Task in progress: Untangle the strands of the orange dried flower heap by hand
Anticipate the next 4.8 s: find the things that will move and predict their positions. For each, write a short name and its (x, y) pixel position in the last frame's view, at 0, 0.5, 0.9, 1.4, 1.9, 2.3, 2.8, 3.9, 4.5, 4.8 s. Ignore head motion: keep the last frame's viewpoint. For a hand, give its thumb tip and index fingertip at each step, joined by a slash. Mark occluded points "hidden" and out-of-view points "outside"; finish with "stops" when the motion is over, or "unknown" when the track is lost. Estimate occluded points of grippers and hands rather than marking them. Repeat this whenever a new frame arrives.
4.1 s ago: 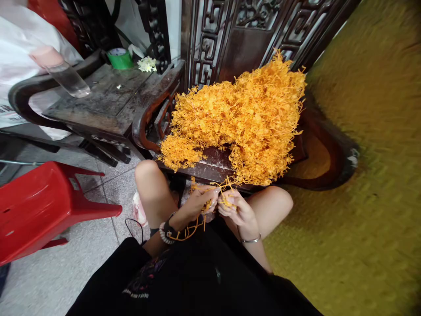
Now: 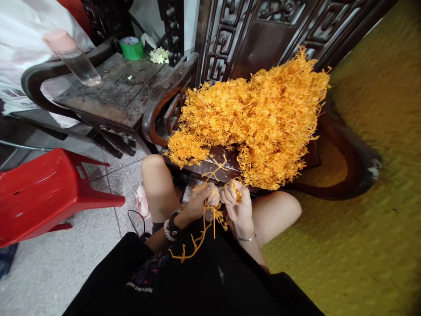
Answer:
orange dried flower sprig: (212, 213) (194, 192) (183, 179) (173, 179) (185, 200) (214, 198) (229, 214) (220, 198) (224, 205) (228, 208)
right hand: (234, 181)/(236, 199) (215, 169)/(214, 182) (187, 138)/(188, 145) (182, 142)/(181, 131) (198, 179)/(186, 194) (225, 172)/(220, 178) (219, 190)/(225, 203) (230, 181)/(220, 182) (222, 188)/(219, 193) (222, 188)/(222, 198)

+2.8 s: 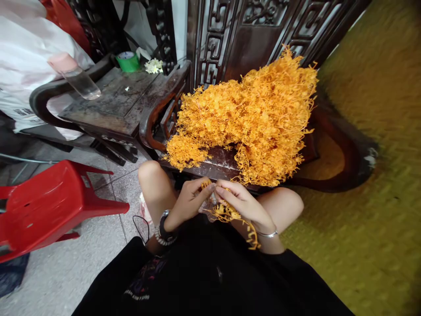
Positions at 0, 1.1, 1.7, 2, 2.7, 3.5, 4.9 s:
orange dried flower sprig: (226, 211) (216, 196) (221, 203) (224, 205) (221, 215) (224, 200) (223, 216)
left hand: (216, 185)/(211, 198) (212, 187)/(213, 187) (213, 180)/(214, 187) (220, 190)/(214, 198) (209, 196)/(204, 206) (209, 182)/(201, 188) (214, 190)/(212, 201)
right hand: (215, 188)/(222, 200) (225, 179)/(216, 180) (218, 186)/(216, 191) (218, 186)/(219, 196) (222, 195)/(224, 204) (236, 178)/(231, 184) (214, 193)/(218, 205)

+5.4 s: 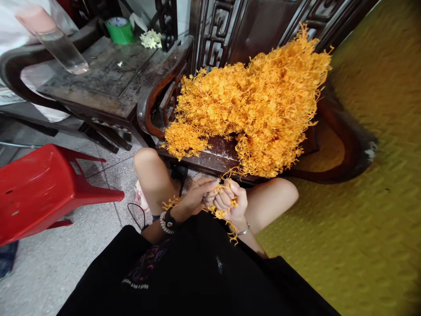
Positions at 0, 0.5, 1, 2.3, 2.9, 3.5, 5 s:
orange dried flower sprig: (220, 209) (221, 202) (219, 190) (226, 197) (224, 196) (217, 183) (220, 188)
left hand: (216, 179)/(209, 191) (214, 175)/(212, 184) (213, 176)/(207, 185) (227, 178)/(226, 188) (214, 168)/(207, 181) (217, 169)/(215, 172) (216, 178)/(213, 186)
right hand: (232, 182)/(234, 197) (236, 173)/(230, 187) (239, 173)/(226, 169) (229, 183)/(233, 197) (238, 172)/(234, 185) (238, 171)/(231, 162) (217, 179)/(218, 188)

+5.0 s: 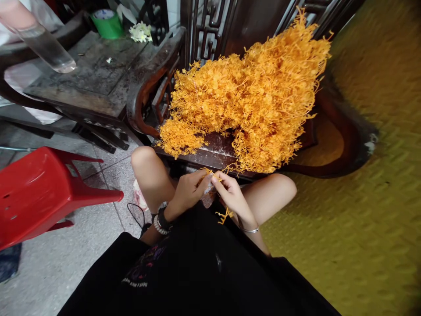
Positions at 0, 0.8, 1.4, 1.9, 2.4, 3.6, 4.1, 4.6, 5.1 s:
orange dried flower sprig: (216, 186) (215, 194) (216, 189) (215, 195) (218, 193) (221, 189) (216, 190) (215, 189) (212, 181)
left hand: (211, 176)/(209, 184) (203, 173)/(205, 187) (217, 185)/(212, 188) (215, 181)/(212, 187) (213, 177)/(204, 190) (220, 184)/(217, 191) (213, 180)/(205, 189) (212, 181)/(203, 191) (207, 173)/(202, 182)
right hand: (212, 177)/(213, 186) (241, 163)/(239, 178) (241, 163)/(227, 169) (226, 178)/(215, 181) (220, 184)/(226, 200) (222, 168)/(217, 176) (223, 181)/(227, 196) (228, 178)/(229, 193) (229, 168)/(228, 183)

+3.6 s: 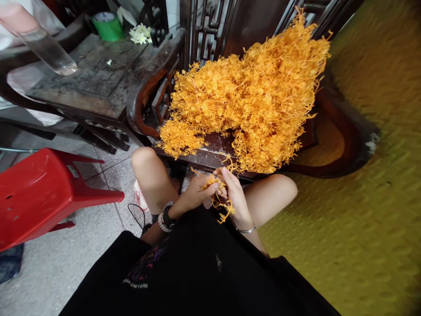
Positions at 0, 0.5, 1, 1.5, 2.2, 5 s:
orange dried flower sprig: (220, 190) (215, 190) (214, 189) (211, 181) (214, 180) hidden
left hand: (219, 184)/(216, 191) (212, 180)/(204, 190) (211, 181)/(202, 192) (205, 173)/(201, 183) (209, 170)/(205, 182) (180, 118)/(178, 118)
right hand: (221, 168)/(216, 176) (221, 182)/(226, 196) (227, 178)/(228, 193) (227, 168)/(227, 184) (212, 173)/(218, 186) (212, 190)/(205, 188)

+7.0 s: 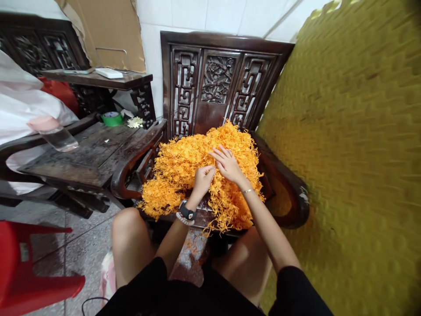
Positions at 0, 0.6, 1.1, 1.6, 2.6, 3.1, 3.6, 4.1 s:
orange dried flower sprig: (215, 165) (215, 164) (263, 115) (345, 88) (202, 304) outside outside outside
left hand: (215, 166)/(210, 176) (208, 162)/(207, 175) (223, 168)/(214, 149) (223, 169)/(216, 154) (175, 266)/(179, 260) outside outside (172, 291)/(166, 310)
right hand: (218, 162)/(210, 153) (221, 157)/(217, 155) (288, 94)/(275, 110) (358, 73)/(341, 117) (198, 281)/(184, 288) outside outside outside

